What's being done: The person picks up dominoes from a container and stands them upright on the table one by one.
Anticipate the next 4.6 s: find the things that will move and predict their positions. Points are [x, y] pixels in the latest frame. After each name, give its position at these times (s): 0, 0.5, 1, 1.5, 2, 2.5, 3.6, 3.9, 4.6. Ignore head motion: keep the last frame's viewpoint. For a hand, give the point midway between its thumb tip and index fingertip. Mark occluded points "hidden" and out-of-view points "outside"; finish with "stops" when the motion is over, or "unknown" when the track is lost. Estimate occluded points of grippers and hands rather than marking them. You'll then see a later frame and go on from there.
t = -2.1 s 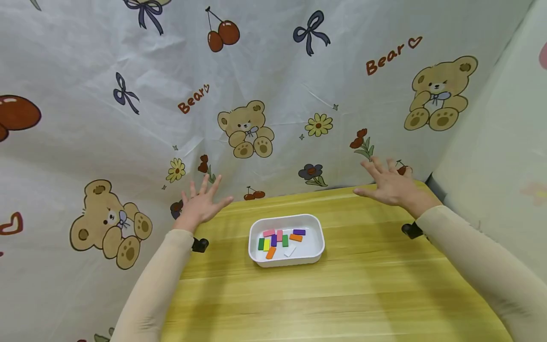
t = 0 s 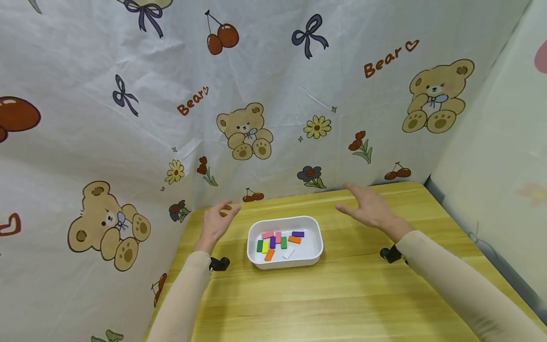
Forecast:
left hand: [239, 204] [242, 208] [245, 211] [246, 215] [247, 219] [248, 223] [253, 229] stops
right hand: [345, 195] [343, 199] [339, 204] [337, 205] [334, 207] [332, 210] [324, 216] [323, 218] [315, 221]

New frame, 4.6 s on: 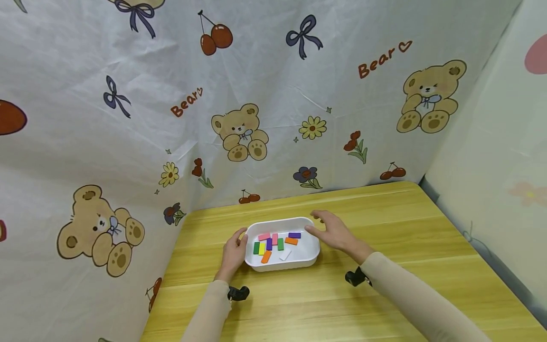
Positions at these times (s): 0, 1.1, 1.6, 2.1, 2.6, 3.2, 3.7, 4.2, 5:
right hand: [312, 222] [297, 231] [294, 235] [294, 239] [291, 242] [291, 244] stops

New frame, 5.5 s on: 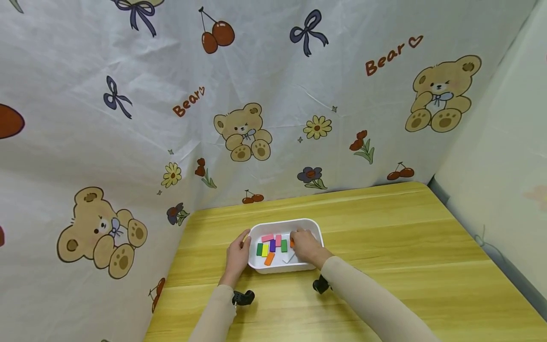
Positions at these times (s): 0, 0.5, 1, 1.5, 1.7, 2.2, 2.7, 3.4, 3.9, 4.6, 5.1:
orange domino: [292, 244] [291, 238] [294, 235] [297, 235] [301, 232] [307, 230] [318, 224] [328, 222] [329, 226] stops
right hand: [296, 246] [293, 239] [294, 236] [298, 237] [301, 236] [308, 235] [317, 227] [326, 224] [330, 227] [330, 232] [330, 233]

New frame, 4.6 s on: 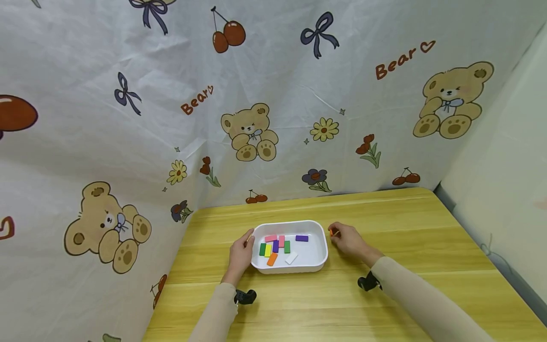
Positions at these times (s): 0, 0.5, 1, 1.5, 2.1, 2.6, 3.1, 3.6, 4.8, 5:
right hand: [334, 235] [333, 237] [334, 234] [332, 230] [323, 233] [312, 236] [307, 235] [302, 237] stops

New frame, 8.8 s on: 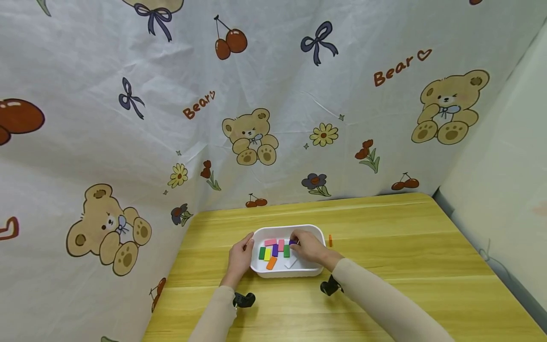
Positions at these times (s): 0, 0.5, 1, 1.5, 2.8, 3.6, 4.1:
purple domino: [293, 242] [293, 241] [297, 241] [305, 239] [330, 231] [337, 232] [338, 234]
right hand: [293, 245] [294, 244] [299, 245] [307, 244] [332, 234] [339, 235] [341, 237]

